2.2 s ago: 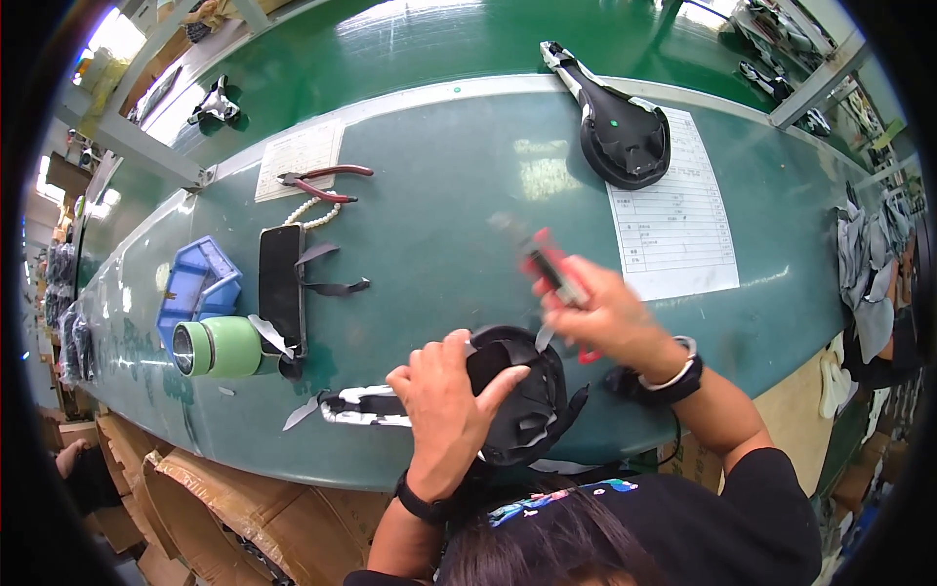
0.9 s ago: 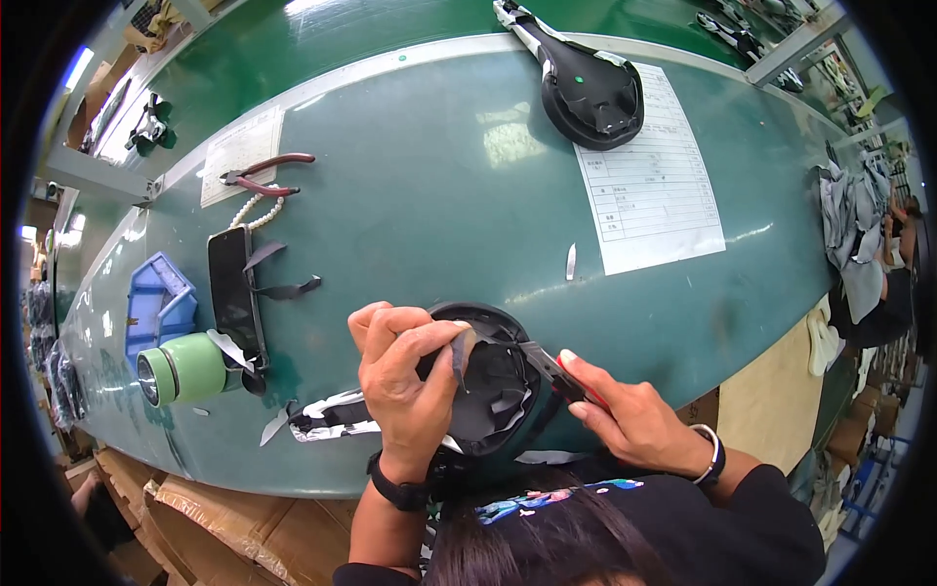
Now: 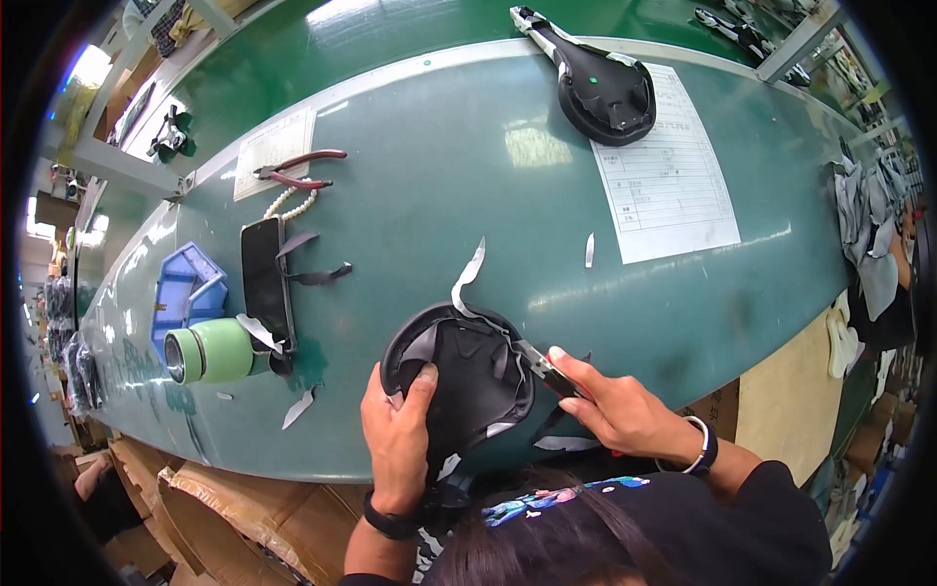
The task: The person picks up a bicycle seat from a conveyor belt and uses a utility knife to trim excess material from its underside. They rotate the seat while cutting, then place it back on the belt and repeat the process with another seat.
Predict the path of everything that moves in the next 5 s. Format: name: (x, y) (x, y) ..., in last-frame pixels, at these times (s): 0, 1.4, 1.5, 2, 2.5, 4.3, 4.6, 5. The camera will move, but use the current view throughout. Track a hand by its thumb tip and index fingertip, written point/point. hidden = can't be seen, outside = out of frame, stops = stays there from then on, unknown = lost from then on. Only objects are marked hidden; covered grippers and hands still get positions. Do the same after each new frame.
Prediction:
red utility knife: (553, 375) (628, 271) (645, 237) (653, 82) (526, 257) (474, 297) (532, 250) (512, 287)
black and white bicycle seat: (454, 393) (364, 312) (315, 183) (246, 88) stops
black and white bicycle seat: (596, 85) (596, 85) (596, 85) (600, 75) (483, 299) (412, 384) (446, 380) (448, 385)
left hand: (431, 368)/(425, 359) (311, 269)/(337, 244) (262, 184)/(290, 160) (578, 390)/(599, 346) (419, 298)/(420, 277) (492, 365)/(446, 319) (478, 354)/(416, 327) (499, 336)/(492, 315)
right hand: (567, 404)/(556, 345) (636, 303)/(625, 256) (642, 285)/(637, 247) (636, 81)/(630, 68) (524, 291)/(513, 243) (502, 332)/(477, 259) (538, 295)/(532, 239) (528, 328)/(516, 263)

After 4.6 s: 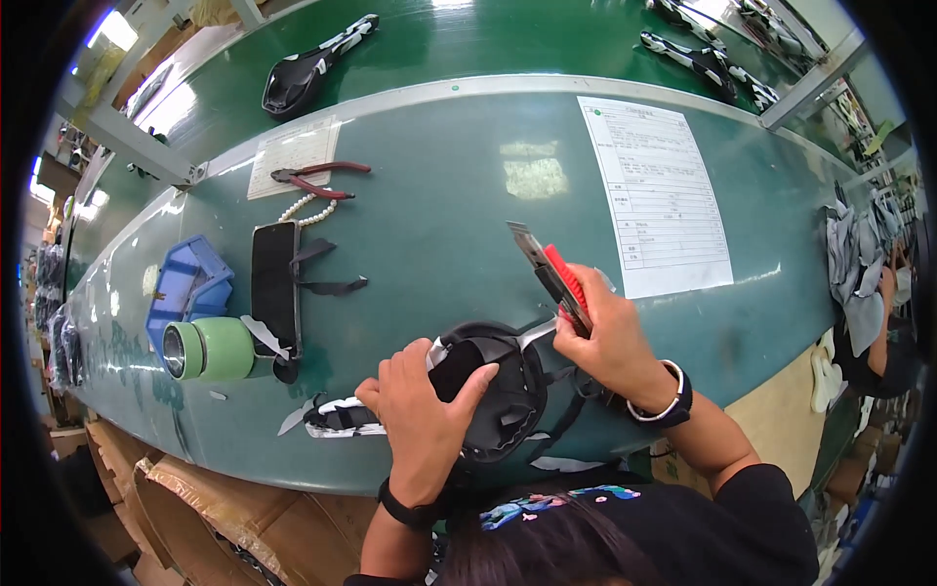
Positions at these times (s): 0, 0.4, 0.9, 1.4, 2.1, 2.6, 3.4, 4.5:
red utility knife: (556, 280) (537, 312) (561, 359) (578, 417) (549, 386) (579, 447) (582, 303) (491, 382)
black and white bicycle seat: (461, 396) (465, 400) (469, 396) (465, 398) (458, 403) (482, 413) (496, 397) (424, 336)
left hand: (494, 373)/(435, 342) (516, 357)/(513, 338) (508, 358)/(507, 350) (410, 314)/(423, 328) (442, 383)/(436, 375) (477, 431)/(449, 431) (483, 410)/(454, 408) (396, 327)/(403, 322)
right hand: (557, 322)/(557, 270) (548, 352)/(543, 291) (584, 383)/(554, 339) (588, 448)/(585, 390) (565, 418)/(555, 362) (596, 458)/(587, 410) (580, 335)/(594, 285) (499, 431)/(489, 362)

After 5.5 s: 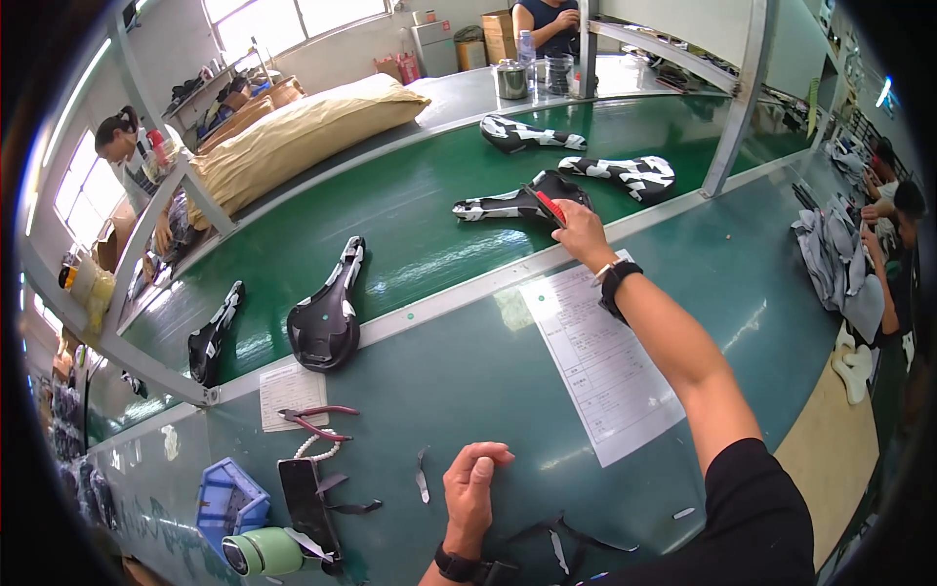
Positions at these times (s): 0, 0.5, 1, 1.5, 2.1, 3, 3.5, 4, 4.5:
red utility knife: (548, 207) (547, 318) (577, 499) (548, 496) (553, 488) (533, 497) (533, 455) (573, 493) (577, 518)
black and white bicycle seat: (530, 202) (493, 342) (474, 548) (473, 558) (469, 552) (463, 564) (492, 563) (498, 558) (499, 559)
left hand: (492, 457)/(507, 447) (481, 448)/(500, 436) (427, 548)/(418, 554) (524, 533)/(480, 497) (526, 533)/(486, 500) (524, 538)/(482, 506) (506, 529)/(454, 509) (519, 510)/(510, 514) (504, 512)/(494, 518)
right hand: (559, 227)/(553, 208) (551, 346)/(555, 329) (575, 525)/(565, 486) (573, 497)/(526, 502) (579, 488)/(525, 501) (545, 521)/(520, 477) (539, 485)/(528, 446) (587, 501)/(559, 469) (602, 537)/(576, 507)

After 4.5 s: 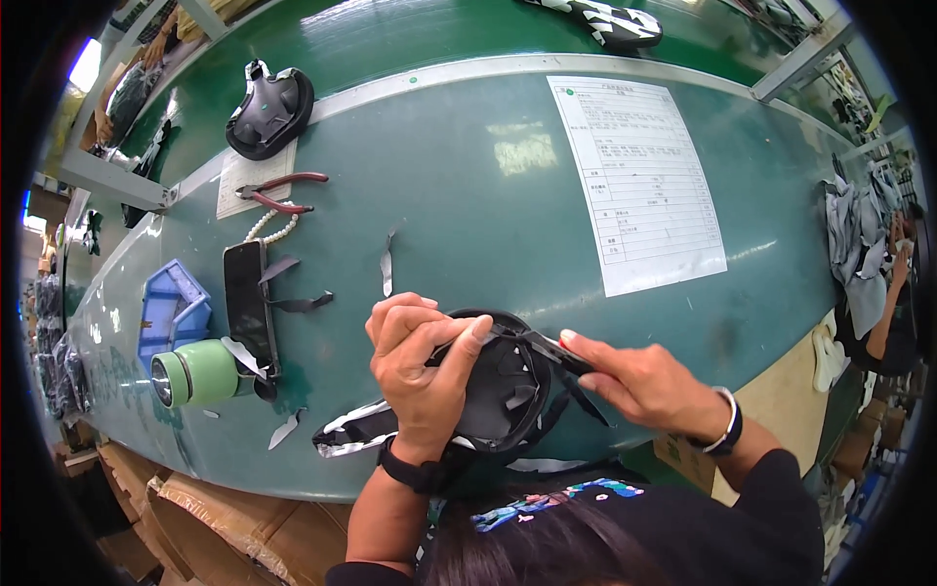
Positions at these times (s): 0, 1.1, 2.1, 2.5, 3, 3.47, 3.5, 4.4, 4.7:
red utility knife: (564, 356) (570, 452) (599, 253) outside outside outside outside (622, 242) (469, 255)
black and white bicycle seat: (466, 390) (464, 418) (245, 113) stops
black and white bicycle seat: outside outside outside outside outside outside outside (454, 338) (477, 367)
left hand: (483, 322)/(469, 329) (453, 421)/(428, 411) (314, 165)/(331, 158) (381, 185)/(389, 189) (407, 204)/(413, 209) (404, 179)/(412, 191) (405, 177)/(413, 189) (433, 334)/(432, 308) (462, 359)/(443, 313)
right hand: (587, 390)/(566, 340) (580, 467)/(566, 424) (607, 269)/(588, 223) outside outside (556, 7)/outside (569, 4)/outside (584, 283)/(587, 266) (475, 279)/(470, 247)

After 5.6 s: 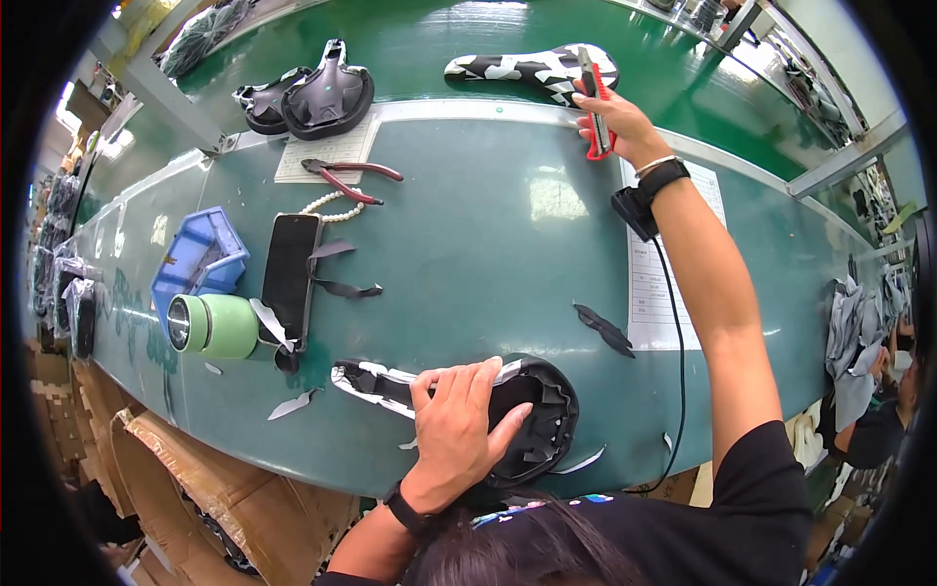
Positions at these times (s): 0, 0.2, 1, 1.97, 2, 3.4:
red utility knife: (596, 105) (604, 103) (590, 390) (569, 382) (546, 378) (575, 433)
black and white bicycle seat: (480, 410) (482, 412) (479, 415) (474, 426) (470, 427) (487, 422)
black and white bicycle seat: (545, 72) (546, 77) (589, 185) stops
left hand: (523, 406)/(498, 362) (524, 408)/(500, 363) (537, 426)/(517, 365) (537, 431)/(515, 374) (538, 433)/(516, 376) (524, 402)/(518, 397)
right hand: (573, 94)/(572, 87) (580, 98)/(579, 87) (605, 412)/(575, 381) (562, 411)/(573, 350) (549, 402)/(559, 338) (578, 462)/(580, 413)

